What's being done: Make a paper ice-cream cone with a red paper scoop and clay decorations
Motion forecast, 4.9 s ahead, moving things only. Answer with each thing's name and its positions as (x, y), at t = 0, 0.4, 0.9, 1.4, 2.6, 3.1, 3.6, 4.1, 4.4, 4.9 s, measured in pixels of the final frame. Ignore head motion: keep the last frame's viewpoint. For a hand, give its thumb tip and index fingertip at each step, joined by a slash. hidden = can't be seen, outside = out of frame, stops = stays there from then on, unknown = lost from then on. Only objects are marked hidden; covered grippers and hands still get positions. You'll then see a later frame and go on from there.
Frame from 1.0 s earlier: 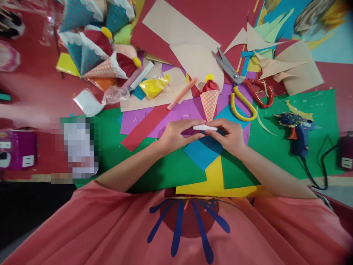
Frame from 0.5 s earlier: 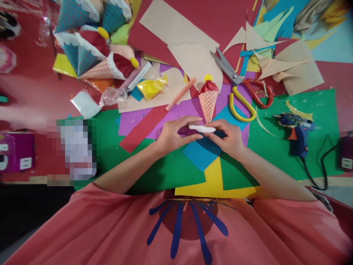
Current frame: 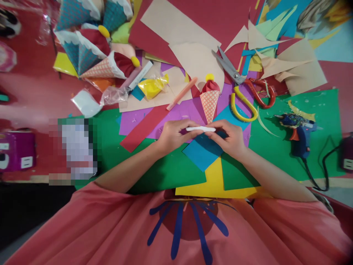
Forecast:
white clay strip: (201, 129) (201, 127) (204, 126) (207, 126) (212, 120) (210, 121) (206, 125) (207, 126) (206, 122) (204, 125)
left hand: (204, 132)/(199, 129) (205, 133)/(202, 126) (204, 133)/(202, 122) (203, 133)/(203, 122) (198, 127)/(198, 123) (197, 125)/(197, 118) (199, 131)/(201, 117) (199, 129)/(199, 128) (199, 126)/(200, 118) (202, 128)/(199, 125)
right hand: (205, 132)/(204, 130) (205, 135)/(203, 120) (209, 128)/(204, 125) (207, 128)/(206, 125) (212, 124)/(211, 116) (213, 123)/(212, 119) (210, 129)/(208, 122) (209, 127)/(210, 124) (209, 126)/(210, 121) (205, 129)/(207, 124)

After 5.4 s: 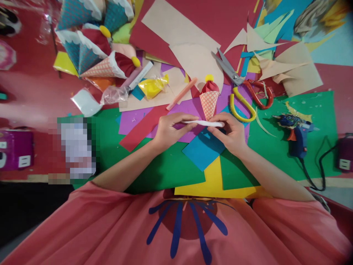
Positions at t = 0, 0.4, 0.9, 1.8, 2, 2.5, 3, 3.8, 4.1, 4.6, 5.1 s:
white clay strip: (204, 123) (202, 127) (202, 130) (202, 129) (202, 130) (201, 129) (203, 126) (202, 131) (200, 129) stops
left hand: (199, 126)/(199, 120) (202, 132)/(199, 125) (202, 136)/(202, 126) (202, 132)/(200, 127) (204, 134)/(201, 128) (203, 133)/(200, 124) (200, 130)/(200, 126) (203, 134)/(201, 129) (202, 133)/(200, 124) (201, 133)/(202, 127) (200, 133)/(201, 127)
right hand: (205, 128)/(208, 124) (205, 130)/(205, 125) (203, 133)/(203, 130) (203, 134)/(202, 128) (204, 133)/(202, 130) (203, 133)/(202, 127) (205, 129)/(204, 124) (204, 133)/(201, 131) (204, 132)/(203, 126) stops

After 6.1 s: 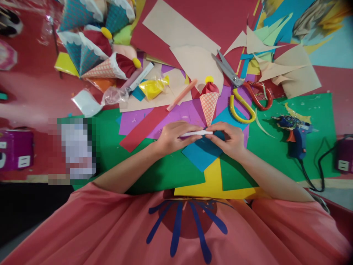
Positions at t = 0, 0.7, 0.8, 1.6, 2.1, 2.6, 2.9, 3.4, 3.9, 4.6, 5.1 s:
white clay strip: (197, 133) (199, 132) (199, 133) (203, 131) (203, 114) (199, 123) (202, 125) (201, 128) (201, 130) stops
left hand: (203, 138)/(202, 131) (204, 139)/(203, 129) (203, 138)/(202, 130) (203, 135)/(203, 129) (189, 113)/(199, 110) (197, 124)/(191, 119) (201, 130)/(196, 124) (200, 136)/(200, 124) (203, 136)/(199, 129) stops
right hand: (206, 135)/(204, 132) (205, 135)/(202, 133) (205, 136)/(202, 133) (204, 133)/(202, 128) (217, 119)/(215, 113) (214, 124)/(210, 119) (207, 131)/(211, 124) (205, 131)/(204, 129) (203, 134)/(203, 130) (204, 135)/(202, 135) (205, 134)/(200, 130)

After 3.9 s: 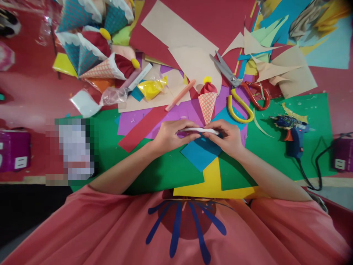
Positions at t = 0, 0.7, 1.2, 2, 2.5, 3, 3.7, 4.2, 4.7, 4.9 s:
right hand: (202, 133)/(202, 130) (203, 135)/(201, 134) (203, 133)/(199, 130) (203, 136)/(201, 129) (206, 135)/(205, 124) (209, 132)/(207, 128) (206, 138)/(206, 123) (205, 138)/(201, 129) (205, 137)/(202, 134) (202, 140)/(200, 133)

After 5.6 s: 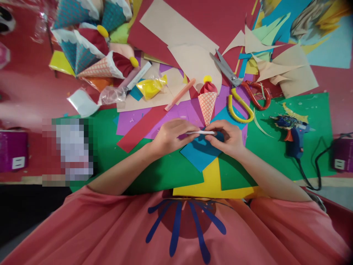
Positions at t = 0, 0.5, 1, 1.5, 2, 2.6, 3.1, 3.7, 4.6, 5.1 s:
white clay strip: (201, 132) (201, 133) (200, 132) (204, 130) (207, 130) (206, 127) (204, 122) (205, 116) (206, 125) (202, 129)
left hand: (201, 136)/(198, 133) (201, 136)/(199, 133) (201, 136)/(200, 130) (201, 134)/(198, 128) (200, 131)/(197, 129) (200, 132)/(197, 127) (197, 126)/(194, 122) (192, 118)/(190, 114) (199, 128)/(197, 125) (201, 136)/(198, 125)
right hand: (203, 136)/(203, 132) (202, 138)/(201, 133) (205, 135)/(202, 134) (206, 134)/(205, 130) (205, 134)/(204, 129) (206, 130)/(205, 126) (210, 125)/(210, 122) (217, 116)/(214, 110) (207, 127)/(207, 125) (204, 131)/(203, 130)

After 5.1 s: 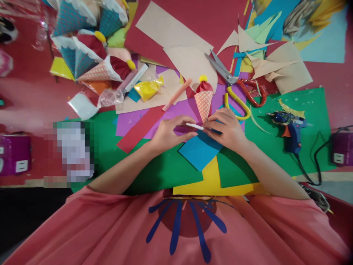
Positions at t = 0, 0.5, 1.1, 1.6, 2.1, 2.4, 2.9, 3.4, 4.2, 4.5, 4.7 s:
left hand: (198, 135)/(195, 124) (198, 136)/(196, 128) (198, 133)/(193, 133) (196, 130)/(194, 127) (199, 135)/(195, 132) (198, 135)/(196, 132) (198, 134)/(198, 129) (199, 135)/(196, 127) (195, 127)/(193, 126) (199, 139)/(195, 121) (199, 137)/(197, 131)
right hand: (202, 129)/(201, 129) (202, 130)/(201, 131) (200, 135)/(202, 129) (203, 132)/(202, 129) (202, 138)/(201, 131) (201, 138)/(199, 131) (204, 133)/(203, 131) (206, 131)/(204, 129) (207, 128)/(208, 120) (207, 131)/(205, 132) (201, 140)/(199, 130)

